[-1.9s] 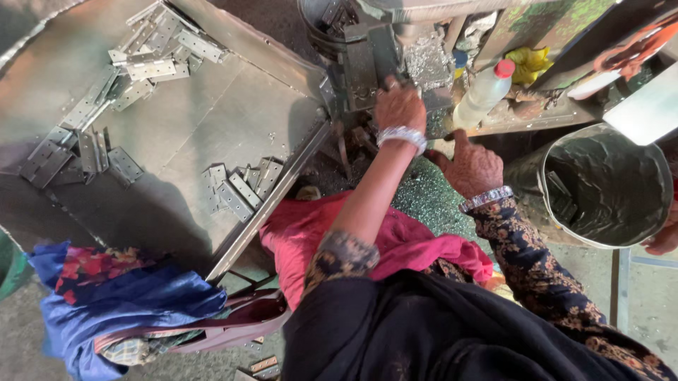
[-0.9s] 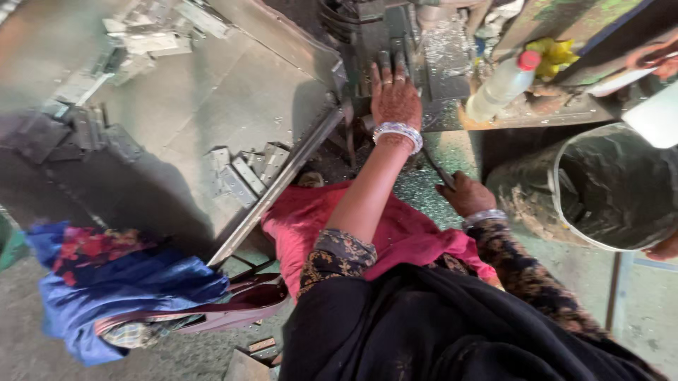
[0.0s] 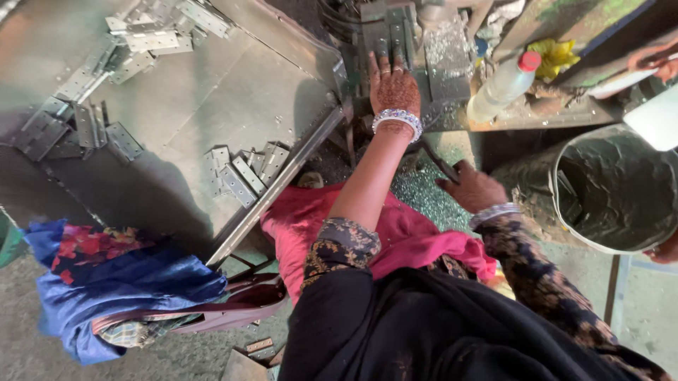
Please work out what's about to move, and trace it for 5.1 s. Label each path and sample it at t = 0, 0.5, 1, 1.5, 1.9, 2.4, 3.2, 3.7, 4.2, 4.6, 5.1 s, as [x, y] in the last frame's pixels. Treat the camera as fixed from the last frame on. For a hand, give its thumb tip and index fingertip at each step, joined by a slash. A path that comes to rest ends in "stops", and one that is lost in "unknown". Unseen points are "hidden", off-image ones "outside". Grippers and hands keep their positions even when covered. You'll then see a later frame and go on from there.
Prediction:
bent metal press lever: [438, 161] [441, 160] [441, 139] [430, 141] [436, 146] [434, 163] [432, 155] [438, 144] [429, 140] [436, 169] [437, 167]
steel hinge: [249, 176] [249, 176] [247, 157] [393, 82] [393, 69] [393, 57] [392, 42] hidden hidden hidden hidden
steel hinge: [237, 185] [236, 178] [235, 169] [406, 87] [427, 94] [427, 94] [427, 94] [427, 94] [427, 94] [392, 70] [395, 63]
left hand: [409, 86]/[406, 76] [394, 86]/[397, 65] [267, 157]/[236, 146] [396, 83]/[399, 81] [416, 101]/[405, 91] [411, 92]/[408, 82] [400, 82]/[401, 62] [401, 121]/[405, 103] [417, 110]/[405, 103] [416, 92]/[405, 79] [417, 89]/[409, 76]
right hand: [435, 180]/[457, 169] [446, 179]/[465, 161] [469, 136]/[496, 109] [444, 148]/[467, 124] [439, 168]/[464, 155] [439, 179]/[461, 173] [442, 174]/[459, 174] [451, 133]/[483, 101] [434, 148]/[465, 134] [432, 185]/[454, 180] [434, 182]/[456, 180]

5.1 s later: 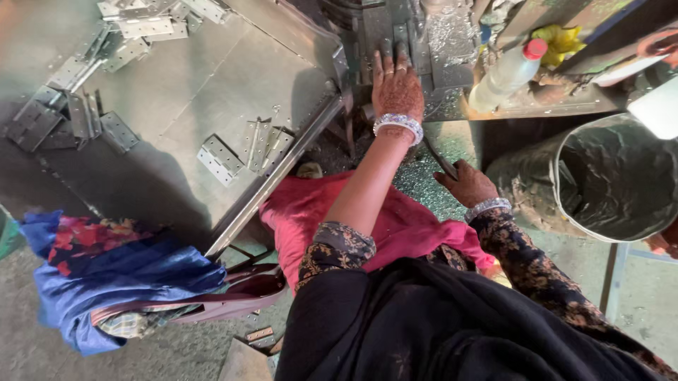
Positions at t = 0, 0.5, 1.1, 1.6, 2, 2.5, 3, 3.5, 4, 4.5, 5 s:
bent metal press lever: [436, 157] [435, 144] [439, 134] [431, 133] [429, 136] [434, 142] [433, 132] [432, 140] [437, 159] [436, 159] [434, 152]
steel hinge: [394, 48] [389, 32] hidden hidden hidden hidden hidden hidden hidden hidden hidden
steel hinge: [276, 149] [276, 149] [268, 138] [251, 129] [245, 129] [401, 74] [392, 60] [391, 57] [392, 47] [389, 43] hidden
left hand: [417, 76]/[409, 63] [409, 66]/[403, 57] [287, 127]/[277, 127] [257, 126]/[241, 124] [253, 135]/[235, 132] [421, 102]/[407, 93] [412, 87]/[407, 74] [411, 86]/[404, 79] [413, 76]/[406, 59] [404, 74]/[401, 67] [400, 61]/[399, 43]
right hand: [433, 172]/[456, 169] [437, 162]/[463, 161] [460, 134]/[486, 115] [441, 140]/[467, 121] [437, 149]/[457, 134] [435, 157]/[459, 141] [435, 152]/[461, 137] [436, 161]/[454, 160] [432, 168]/[456, 163] [430, 174]/[452, 168] [430, 173]/[452, 159]

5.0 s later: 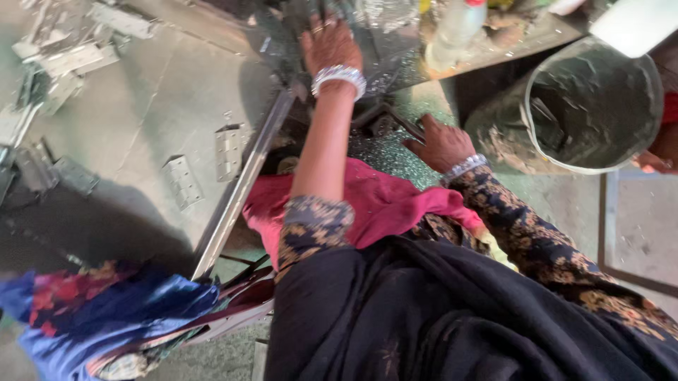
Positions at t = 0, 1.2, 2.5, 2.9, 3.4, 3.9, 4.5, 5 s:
bent metal press lever: [403, 123] [401, 123] [408, 129] [409, 129] [402, 105] [403, 104] [397, 107] [407, 120]
steel hinge: [229, 152] [229, 152] [229, 152] [229, 152] [229, 143] [222, 140] [342, 49] [331, 29]
left hand: [347, 35]/[341, 15] [361, 61]/[352, 48] [354, 37]/[346, 20] [357, 25]/[349, 13] [236, 144]/[209, 132] [225, 143]/[211, 144] [368, 74]/[357, 67] [363, 57]/[359, 60]
right hand: [402, 145]/[423, 125] [404, 135]/[425, 122] [407, 146]/[430, 136] [414, 144]/[435, 134] [421, 102]/[434, 83] [408, 119]/[430, 90] [396, 128]/[417, 98] [408, 141]/[430, 130]

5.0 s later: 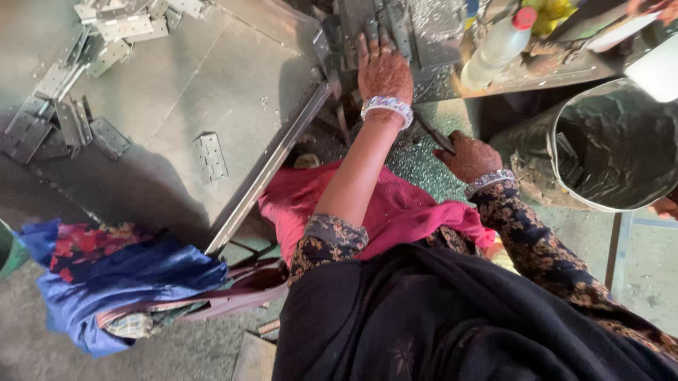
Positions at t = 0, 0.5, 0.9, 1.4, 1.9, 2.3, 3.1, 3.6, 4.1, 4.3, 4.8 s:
bent metal press lever: [432, 132] [431, 121] [429, 136] [430, 142] [431, 139] [433, 136] [434, 142] [434, 124] [429, 116] [432, 141] [430, 139]
steel hinge: [377, 34] [385, 39] [379, 30] [378, 39] [375, 28] [376, 24] [373, 10] hidden hidden hidden hidden
left hand: [400, 67]/[395, 69] [409, 71]/[395, 70] [408, 61]/[394, 56] [403, 69]/[391, 50] [399, 58]/[392, 48] [400, 51]/[394, 42] [400, 40]/[392, 29] [429, 41]/[430, 27] [411, 67]/[397, 67] [407, 58]/[394, 50] [403, 51]/[394, 38]
right hand: [431, 152]/[453, 146] [428, 138]/[455, 131] [432, 152]/[450, 146] [431, 154]/[447, 154] [430, 154]/[450, 155] [432, 152]/[452, 151] [431, 161]/[451, 159] [431, 136]/[450, 123] [432, 136]/[458, 127] [431, 159]/[451, 158] [433, 152]/[453, 152]

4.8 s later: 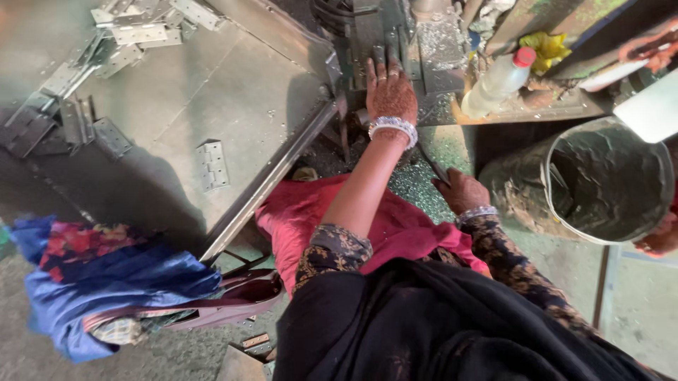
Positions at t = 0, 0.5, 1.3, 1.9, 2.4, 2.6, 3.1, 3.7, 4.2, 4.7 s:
bent metal press lever: [430, 162] [433, 157] [434, 138] [430, 138] [429, 141] [429, 141] [432, 164] [432, 144] [431, 163] [430, 138]
steel hinge: [212, 164] [212, 164] [212, 158] [253, 138] [399, 79] [391, 81] [388, 64] [384, 45] [387, 36] hidden
left hand: [410, 76]/[402, 64] [404, 77]/[400, 65] [237, 151]/[209, 149] [259, 143]/[234, 144] [412, 103]/[410, 83] [416, 111]/[402, 94] [408, 90]/[399, 79] [401, 76]/[397, 75] [400, 62]/[398, 52] [396, 114]/[401, 101]
right hand: [433, 175]/[452, 175] [434, 179]/[450, 179] [450, 136]/[466, 127] [441, 146]/[459, 134] [436, 149]/[459, 137] [427, 159]/[448, 145] [431, 182]/[447, 182] [438, 170]/[456, 173] [435, 175]/[451, 177] [440, 135]/[455, 124]

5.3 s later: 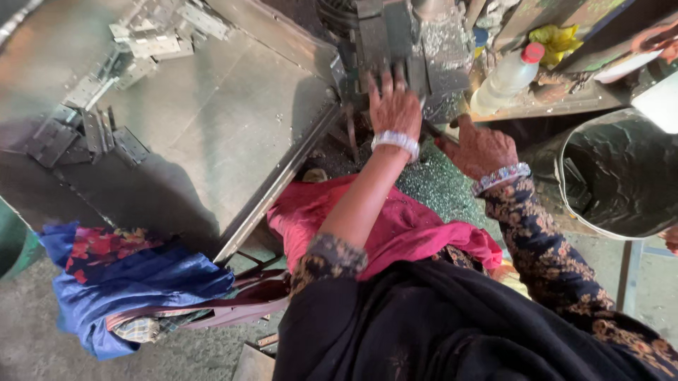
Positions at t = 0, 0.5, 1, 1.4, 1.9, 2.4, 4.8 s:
bent metal press lever: [432, 130] [443, 151] [437, 147] [441, 158] [440, 141] [440, 155] [468, 114]
left hand: [413, 100]/[407, 102] [429, 86]/[408, 80] [424, 95]/[404, 79] [419, 92]/[405, 82] [405, 77]/[401, 71] [410, 63]/[405, 52] [162, 128]/[151, 118]
right hand: [439, 146]/[464, 130] [449, 174]/[470, 171] [444, 171]/[467, 168] [445, 174]/[460, 173] [446, 169]/[467, 172] [448, 172]/[465, 176] [487, 112]/[496, 120]

